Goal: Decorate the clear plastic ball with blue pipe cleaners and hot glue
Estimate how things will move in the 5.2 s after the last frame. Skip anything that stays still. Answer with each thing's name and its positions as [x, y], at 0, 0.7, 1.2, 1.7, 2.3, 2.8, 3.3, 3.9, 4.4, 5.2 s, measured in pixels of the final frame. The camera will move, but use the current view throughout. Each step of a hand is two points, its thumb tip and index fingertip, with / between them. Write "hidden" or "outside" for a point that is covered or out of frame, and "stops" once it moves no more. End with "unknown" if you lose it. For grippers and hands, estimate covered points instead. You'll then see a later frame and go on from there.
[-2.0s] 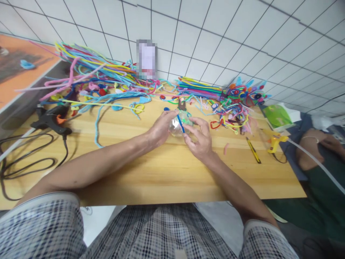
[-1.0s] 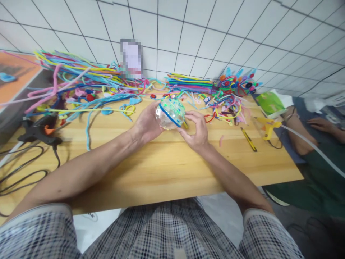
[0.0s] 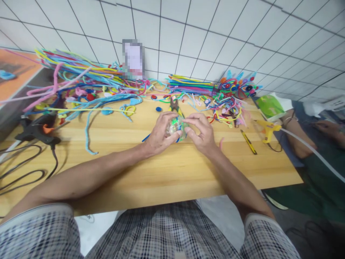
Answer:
left hand: [181, 132]/[178, 118] [179, 137]/[182, 120] [187, 147]/[181, 123] [182, 146]/[182, 121] [179, 143]/[183, 116] [178, 142]/[184, 116] [177, 144]/[185, 120] [176, 144]/[186, 121] [177, 145]/[186, 122] [180, 142]/[184, 123]
right hand: [185, 128]/[180, 121] [178, 129]/[178, 130] [182, 126]/[184, 128] [186, 128]/[186, 129] [189, 125]/[188, 126] [188, 125]/[188, 126] [187, 125]/[186, 127] [186, 126]/[187, 128] [185, 127]/[186, 128] [179, 134]/[179, 121]

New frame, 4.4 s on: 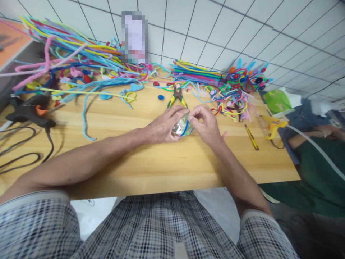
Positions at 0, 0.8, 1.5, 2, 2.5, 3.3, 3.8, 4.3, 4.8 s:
left hand: [179, 136]/[190, 112] [183, 133]/[188, 113] [183, 133]/[189, 114] [185, 132]/[188, 113] [186, 130]/[186, 112] [187, 136]/[187, 111] [186, 136]/[189, 111] [188, 137]/[191, 113] [188, 134]/[189, 111]
right hand: [189, 118]/[190, 118] [182, 125]/[183, 111] [182, 124]/[185, 111] [186, 122]/[184, 111] [186, 121]/[183, 111] [189, 121]/[189, 123] stops

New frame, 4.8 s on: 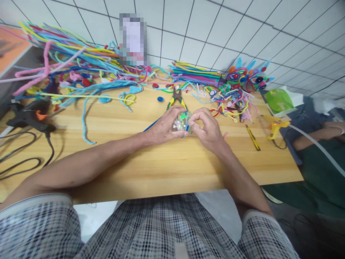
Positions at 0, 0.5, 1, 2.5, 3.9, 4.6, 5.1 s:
clear plastic ball with blue band: [183, 123] [183, 123] [183, 124] [186, 122] [247, 39] [242, 44] [236, 48]
left hand: [188, 136]/[189, 113] [188, 137]/[189, 114] [188, 136]/[190, 116] [190, 133]/[193, 110] [226, 55]/[230, 37] [228, 59]/[234, 26] [226, 52]/[224, 16]
right hand: [190, 122]/[191, 125] [190, 121]/[191, 124] [190, 123]/[190, 125] [191, 119]/[184, 110] [262, 20]/[222, 26] [249, 36]/[234, 25] [255, 46]/[242, 26]

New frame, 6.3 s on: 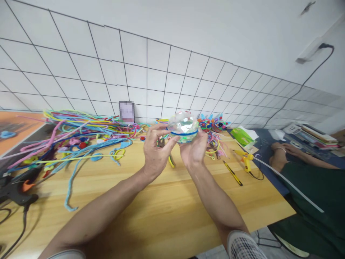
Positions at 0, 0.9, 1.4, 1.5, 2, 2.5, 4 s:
clear plastic ball with blue band: [183, 127] [196, 134] [196, 134] [195, 133] [195, 120] [198, 119] [162, 171]
left hand: [177, 135]/[170, 133] [176, 136]/[171, 120] [178, 140]/[181, 123] [181, 141]/[181, 123] [193, 159]/[189, 147] [232, 189]/[209, 166] [165, 185]/[165, 161]
right hand: [196, 126]/[189, 114] [198, 120]/[187, 122] [199, 120]/[189, 121] [201, 120]/[193, 119] [208, 119]/[194, 113] [208, 126]/[207, 111] [162, 176]/[160, 160]

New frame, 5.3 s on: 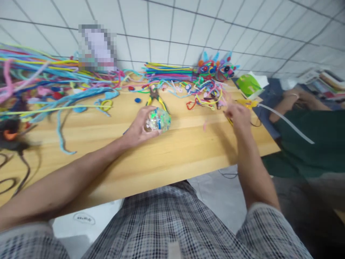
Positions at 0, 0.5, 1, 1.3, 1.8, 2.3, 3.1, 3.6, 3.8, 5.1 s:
yellow hot glue gun: [250, 105] [250, 105] [249, 98] [221, 91] [187, 109] [187, 114] [189, 113] [192, 113] stops
right hand: [228, 108]/[226, 112] [244, 112]/[247, 107] [242, 102]/[241, 101] [210, 100]/[212, 102] [181, 121]/[182, 120] [181, 124]/[182, 126] [184, 122]/[186, 124] [186, 123]/[189, 124] stops

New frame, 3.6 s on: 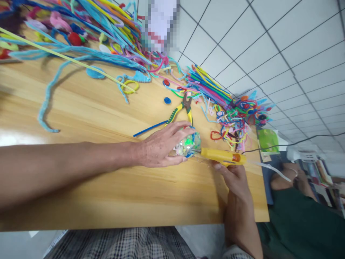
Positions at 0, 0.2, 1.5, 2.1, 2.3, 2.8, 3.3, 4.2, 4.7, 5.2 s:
yellow hot glue gun: [225, 157] [225, 157] [226, 157] [225, 158] [225, 158] [226, 157] [226, 157] [289, 153] [272, 160] [264, 164]
left hand: [183, 157]/[198, 133] [184, 158]/[197, 133] [183, 157]/[197, 134] [183, 156]/[197, 133] [183, 155]/[197, 133] [183, 156]/[197, 133] [181, 155]/[197, 133] [180, 153]/[195, 133] [177, 151]/[198, 133] [180, 154]/[196, 134]
right hand: [212, 162]/[210, 162] [210, 163]/[210, 163] [213, 161]/[212, 162] [212, 162]/[211, 162] [212, 164]/[211, 164] [213, 161]/[212, 161] [213, 161]/[212, 159] [269, 154]/[263, 154] unknown

